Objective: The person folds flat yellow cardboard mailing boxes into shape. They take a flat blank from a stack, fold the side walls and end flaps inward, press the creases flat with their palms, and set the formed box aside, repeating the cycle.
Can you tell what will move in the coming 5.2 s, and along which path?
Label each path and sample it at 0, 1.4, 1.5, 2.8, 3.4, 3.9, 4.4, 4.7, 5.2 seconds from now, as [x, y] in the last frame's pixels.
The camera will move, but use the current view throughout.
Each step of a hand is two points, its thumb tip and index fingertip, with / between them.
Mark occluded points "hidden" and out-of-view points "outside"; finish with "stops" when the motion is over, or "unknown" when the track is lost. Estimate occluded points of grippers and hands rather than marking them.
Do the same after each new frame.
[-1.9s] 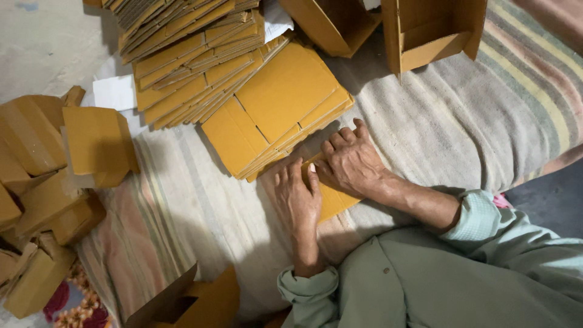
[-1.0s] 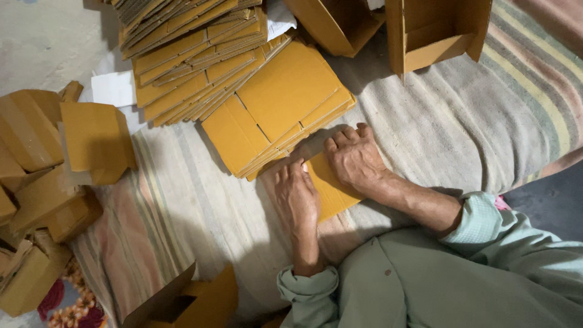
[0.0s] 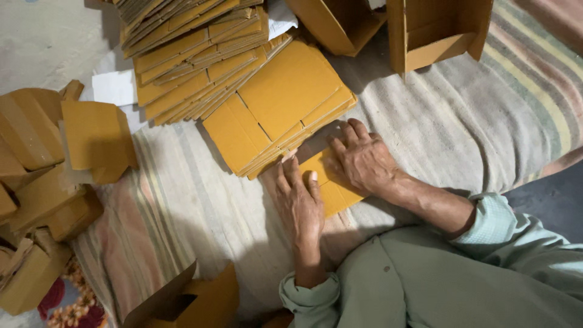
yellow cardboard box: [332, 179] [329, 176] [330, 177] [330, 180] [332, 178] [324, 170] [344, 199] [329, 189] [337, 196]
left hand: [313, 174]/[290, 157] [320, 183]/[295, 164] [316, 180]/[297, 160] [311, 193]/[291, 171] [312, 186]/[277, 178] [308, 196]/[262, 176] [295, 218]/[286, 207] [291, 206]/[277, 178] [312, 217]/[290, 194]
right hand: [337, 161]/[333, 135] [336, 175]/[336, 137] [341, 168]/[334, 133] [344, 167]/[342, 128] [352, 164]/[368, 118] [357, 174]/[354, 126] [396, 213]/[372, 175] [371, 184]/[357, 159] [364, 199]/[361, 158]

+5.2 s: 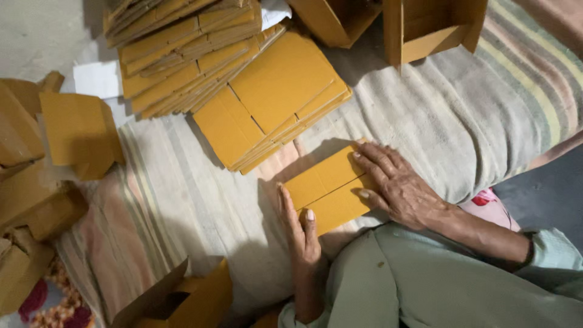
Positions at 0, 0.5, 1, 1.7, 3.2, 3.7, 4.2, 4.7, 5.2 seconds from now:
yellow cardboard box: [332, 190] [342, 186] [337, 189] [332, 174] [332, 176] [342, 171] [341, 174] [346, 184] [215, 213]
left hand: [307, 212]/[284, 189] [306, 214]/[288, 190] [301, 195]/[277, 171] [310, 159]/[297, 145] [309, 171]/[282, 154] [322, 165]/[304, 146] [317, 185]/[283, 170] [276, 197]/[278, 170] [291, 174]/[287, 162]
right hand: [359, 193]/[355, 152] [310, 192]/[301, 161] [357, 162]/[352, 133] [333, 151]/[330, 117] [336, 162]/[336, 127] [331, 168]/[329, 134] [364, 150]/[373, 107] [371, 156]/[378, 113] [258, 176]/[249, 162]

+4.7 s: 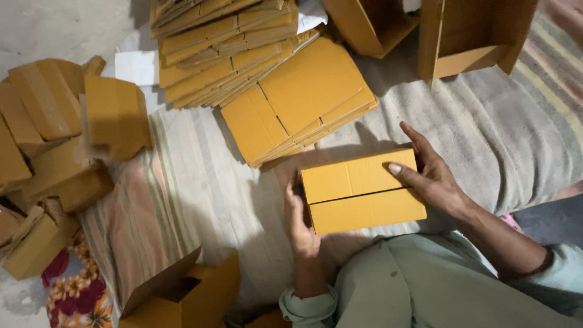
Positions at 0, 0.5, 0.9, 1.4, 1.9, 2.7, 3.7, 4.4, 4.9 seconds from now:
yellow cardboard box: [363, 192] [234, 205] hidden hidden hidden hidden hidden hidden hidden
yellow cardboard box: [293, 100] [293, 100] [293, 100] [292, 98] [297, 106] [332, 173] [342, 162] [342, 168] [343, 171]
left hand: [292, 196]/[296, 170] [308, 176]/[305, 164] [306, 176]/[310, 168] [244, 144]/[233, 145] [264, 162]/[245, 159] [294, 215]/[273, 196] [320, 210]/[261, 167] [324, 221]/[273, 172] [330, 219]/[318, 184]
right hand: [391, 167]/[403, 125] [279, 174]/[271, 160] [289, 203]/[277, 192] [341, 94]/[361, 63] [357, 93]/[356, 89] [384, 177]/[376, 142] [409, 182]/[383, 104] [393, 188]/[369, 164] [402, 190]/[366, 131]

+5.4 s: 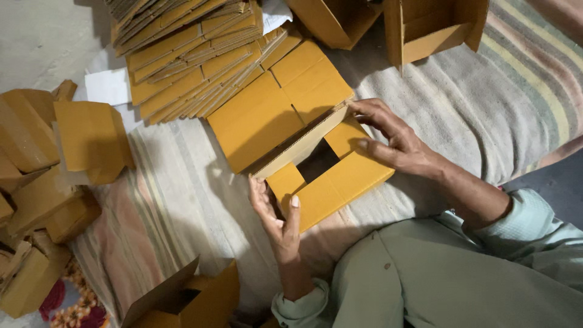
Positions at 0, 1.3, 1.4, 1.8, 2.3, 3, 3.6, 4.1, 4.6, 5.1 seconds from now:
left hand: [293, 198]/[253, 179] [290, 168]/[278, 152] [299, 159]/[285, 145] [297, 164]/[288, 160] [295, 163]/[290, 162] [294, 161]/[290, 158] [293, 165]/[290, 149] [356, 216]/[303, 174] [335, 201]/[306, 166] [346, 212]/[307, 175]
right hand: [363, 144]/[350, 108] [337, 143]/[332, 107] [331, 141]/[326, 105] [314, 156]/[309, 116] [317, 174]/[319, 148] [331, 148]/[337, 129] [323, 164]/[319, 121] [338, 185]/[315, 150] [336, 191]/[312, 158] [347, 203]/[319, 170]

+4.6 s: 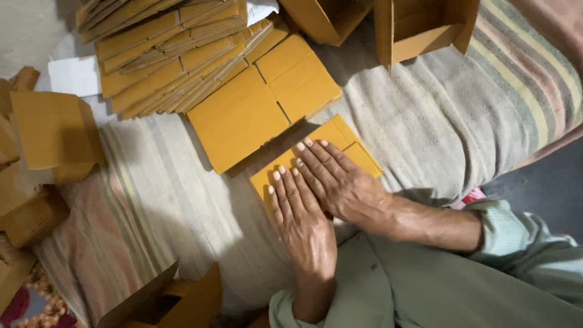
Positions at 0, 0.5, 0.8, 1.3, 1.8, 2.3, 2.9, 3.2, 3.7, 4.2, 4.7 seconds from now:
left hand: [320, 202]/[292, 167] [332, 213]/[293, 176] [328, 210]/[288, 169] [315, 199]/[282, 166] [321, 205]/[293, 172] [313, 201]/[292, 174] [319, 200]/[291, 170] [311, 189]/[278, 163] [283, 160]/[275, 155] [288, 159]/[278, 155] [283, 160]/[274, 163]
right hand: [322, 192]/[298, 158] [333, 204]/[305, 171] [325, 191]/[299, 160] [323, 193]/[297, 163] [321, 192]/[304, 161] [321, 194]/[302, 167] [333, 193]/[309, 158] [328, 220]/[320, 157] [289, 167]/[290, 151] [293, 163]/[294, 142] [300, 157]/[311, 139]

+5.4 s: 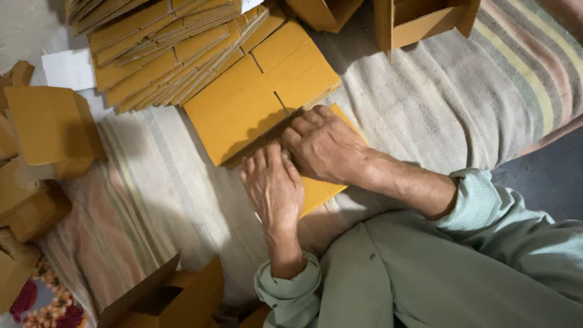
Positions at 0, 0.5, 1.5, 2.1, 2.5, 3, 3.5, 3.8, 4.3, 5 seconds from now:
left hand: [285, 154]/[276, 146] [278, 155]/[269, 146] [314, 174]/[279, 145] [326, 201]/[283, 166] [319, 208]/[265, 178] [323, 204]/[270, 171] [325, 204]/[284, 169] [305, 194]/[272, 168] [291, 184]/[261, 161] [285, 157]/[271, 144]
right hand: [293, 153]/[297, 135] [308, 145]/[309, 125] [321, 213]/[287, 134] [334, 173]/[312, 143] [356, 168]/[339, 127] [348, 165]/[323, 136] [324, 203]/[308, 149] [314, 199]/[303, 146] [316, 182]/[313, 130] [297, 157]/[290, 129]

